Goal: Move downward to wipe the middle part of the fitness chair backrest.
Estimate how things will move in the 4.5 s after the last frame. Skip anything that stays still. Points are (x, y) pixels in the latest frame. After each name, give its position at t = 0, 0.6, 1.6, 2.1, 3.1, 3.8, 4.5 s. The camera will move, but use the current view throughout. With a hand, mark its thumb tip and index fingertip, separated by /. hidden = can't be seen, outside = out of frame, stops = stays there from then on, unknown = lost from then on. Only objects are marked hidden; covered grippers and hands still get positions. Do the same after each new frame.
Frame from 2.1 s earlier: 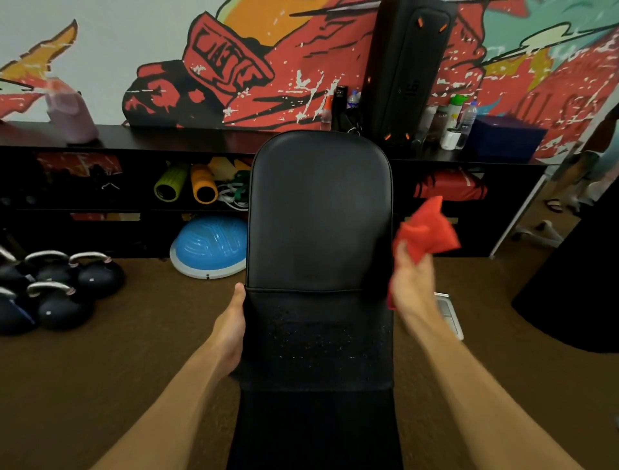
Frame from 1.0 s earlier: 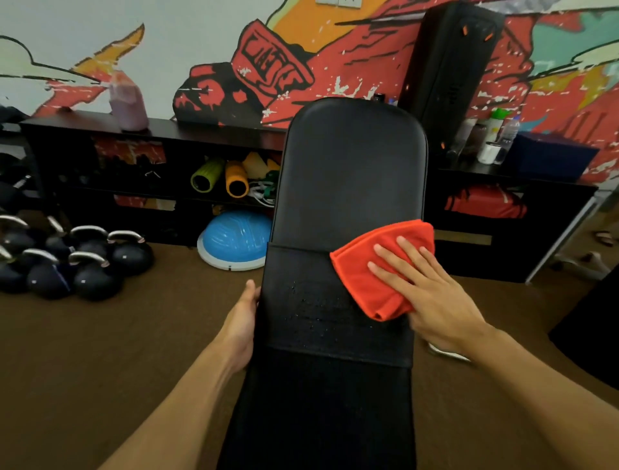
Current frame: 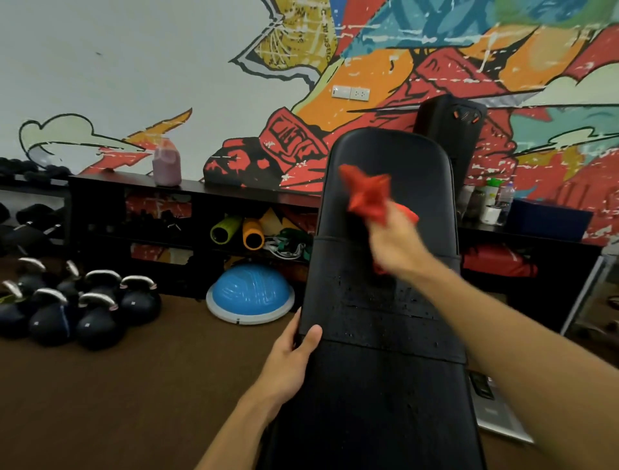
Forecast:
red cleaning cloth: (372, 199) (282, 308) (365, 257) (448, 325) (442, 317) (480, 243) (442, 335)
left hand: (325, 324)/(312, 306) (311, 338)/(308, 326) (317, 328)/(312, 312) (316, 324)/(311, 312) (339, 276)/(347, 242) stops
right hand: (365, 214)/(348, 204) (297, 334)/(294, 331) (412, 279)/(359, 251) (482, 384)/(452, 316) (463, 361)/(439, 305) (467, 259)/(454, 244) (432, 363)/(455, 318)

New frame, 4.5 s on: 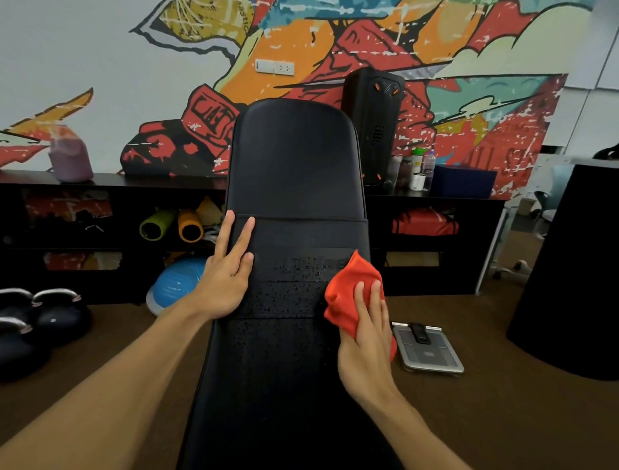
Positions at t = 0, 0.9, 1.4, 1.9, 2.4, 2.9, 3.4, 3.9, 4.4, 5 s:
red cleaning cloth: (354, 295) (343, 295) (280, 254) (352, 295) (278, 229) (243, 264) (349, 260) (242, 252) (340, 267) (223, 266)
left hand: (252, 255)/(255, 219) (252, 254)/(254, 219) (240, 251)/(243, 217) (216, 301)/(237, 289) (217, 303)/(234, 292) (221, 305)/(235, 303) (211, 301)/(221, 295) (212, 304)/(229, 302) (212, 298)/(224, 295) (197, 311)/(209, 297)
right hand: (347, 322)/(364, 276) (366, 342)/(331, 279) (262, 295)/(249, 235) (365, 344)/(340, 277) (254, 263)/(257, 208) (250, 296)/(209, 263) (331, 281)/(353, 239) (209, 293)/(208, 248) (344, 309)/(322, 253) (197, 302)/(183, 265)

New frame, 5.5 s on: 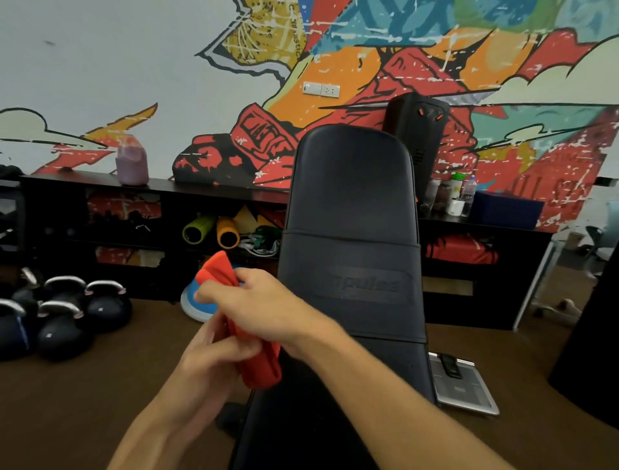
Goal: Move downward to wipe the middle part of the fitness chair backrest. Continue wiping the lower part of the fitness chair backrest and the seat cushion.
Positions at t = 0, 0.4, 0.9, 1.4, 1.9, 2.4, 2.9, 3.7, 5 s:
red cleaning cloth: (242, 325) (248, 243) (296, 270) (402, 295) (369, 256) (395, 324) outside (361, 308) (315, 370)
left hand: (259, 370)/(270, 314) (266, 237)/(267, 242) (328, 271)/(298, 249) (422, 329)/(427, 293) (399, 281)/(386, 243) (412, 333)/(420, 315) (419, 435)/(436, 451) (260, 412)/(252, 380) (262, 415)/(257, 383)
right hand: (195, 291)/(208, 302) (419, 265)/(420, 255) (420, 285)/(406, 285) (430, 301)/(407, 296) (422, 304)/(407, 289) (446, 320)/(430, 309) outside (368, 347)/(363, 303) (298, 391)/(304, 327)

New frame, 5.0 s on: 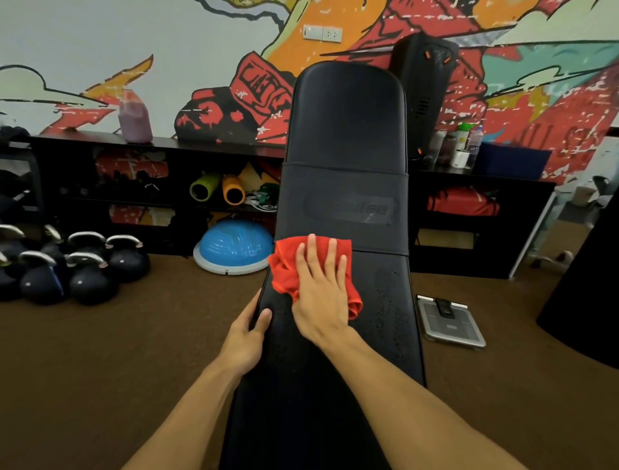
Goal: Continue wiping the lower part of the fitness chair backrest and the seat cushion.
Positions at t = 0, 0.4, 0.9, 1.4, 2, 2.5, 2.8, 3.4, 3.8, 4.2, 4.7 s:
red cleaning cloth: (311, 273) (290, 299) (394, 302) (300, 258) (381, 285) (381, 257) (337, 254) (312, 284) (392, 314) (347, 256) (263, 341)
left hand: (269, 308)/(264, 288) (262, 323)/(266, 300) (270, 305)/(264, 287) (270, 307)/(263, 289) (269, 307)/(264, 287) (270, 307)/(262, 287) (270, 307)/(262, 287) (270, 310)/(265, 290) (260, 309)/(259, 296) (240, 366)/(244, 345) (240, 370)/(247, 357)
right hand: (298, 290)/(302, 239) (304, 321)/(273, 285) (393, 331)/(404, 275) (277, 279)/(288, 228) (389, 320)/(370, 265) (361, 272)/(383, 226) (310, 272)/(330, 221) (326, 307)/(290, 273) (389, 342)/(381, 288) (351, 287)/(348, 234) (260, 380)/(229, 343)

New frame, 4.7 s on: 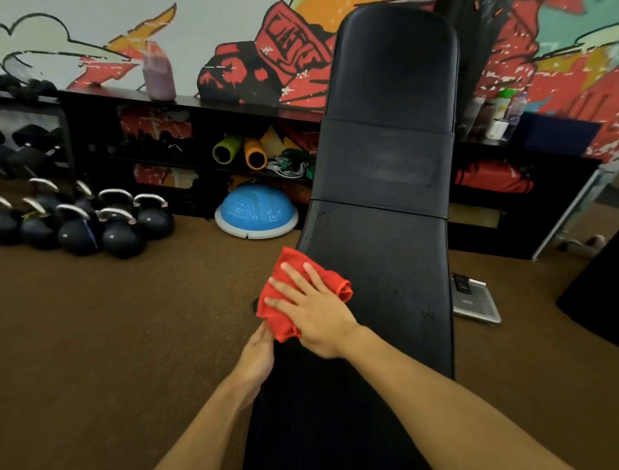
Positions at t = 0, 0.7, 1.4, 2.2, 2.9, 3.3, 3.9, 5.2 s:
red cleaning cloth: (298, 293) (312, 236) (317, 224) (355, 290) (317, 242) (341, 275) (302, 265) (492, 303)
left hand: (276, 317)/(280, 307) (274, 326)/(277, 314) (274, 327)/(275, 314) (277, 310)/(281, 291) (292, 291)/(283, 277) (292, 296)/(282, 277) (292, 299)/(287, 283) (311, 299)/(286, 263)
right hand: (294, 327)/(266, 292) (304, 266)/(281, 229) (341, 247)/(313, 209) (359, 271)/(352, 270) (286, 261)/(294, 221) (339, 304)/(336, 251) (294, 288)/(275, 253) (487, 295)/(496, 270)

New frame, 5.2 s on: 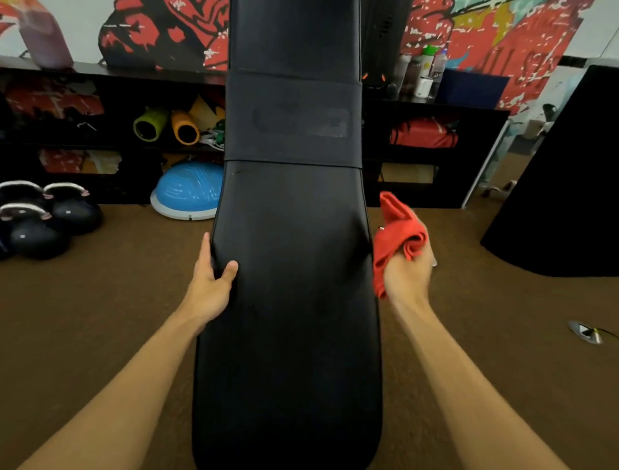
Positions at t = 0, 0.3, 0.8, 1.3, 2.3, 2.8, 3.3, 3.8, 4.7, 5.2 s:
red cleaning cloth: (397, 237) (338, 230) (333, 307) (352, 209) (246, 239) (244, 250) (326, 297) (322, 364) (313, 421) (283, 320)
left hand: (236, 261)/(207, 229) (235, 262)/(207, 230) (216, 268)/(205, 249) (209, 271)/(205, 259) (209, 271)/(207, 259) (210, 273)/(208, 260) (209, 274)/(204, 261) (240, 312)/(262, 309) (278, 375)/(310, 403) (281, 303)/(288, 304)
right hand: (392, 231)/(398, 208) (328, 260)/(328, 212) (333, 329)/(324, 292) (328, 200)/(347, 192) (258, 254)/(221, 235) (256, 272)/(219, 246) (326, 331)/(311, 277) (318, 321)/(295, 335) (312, 394)/(305, 376) (281, 296)/(285, 284)

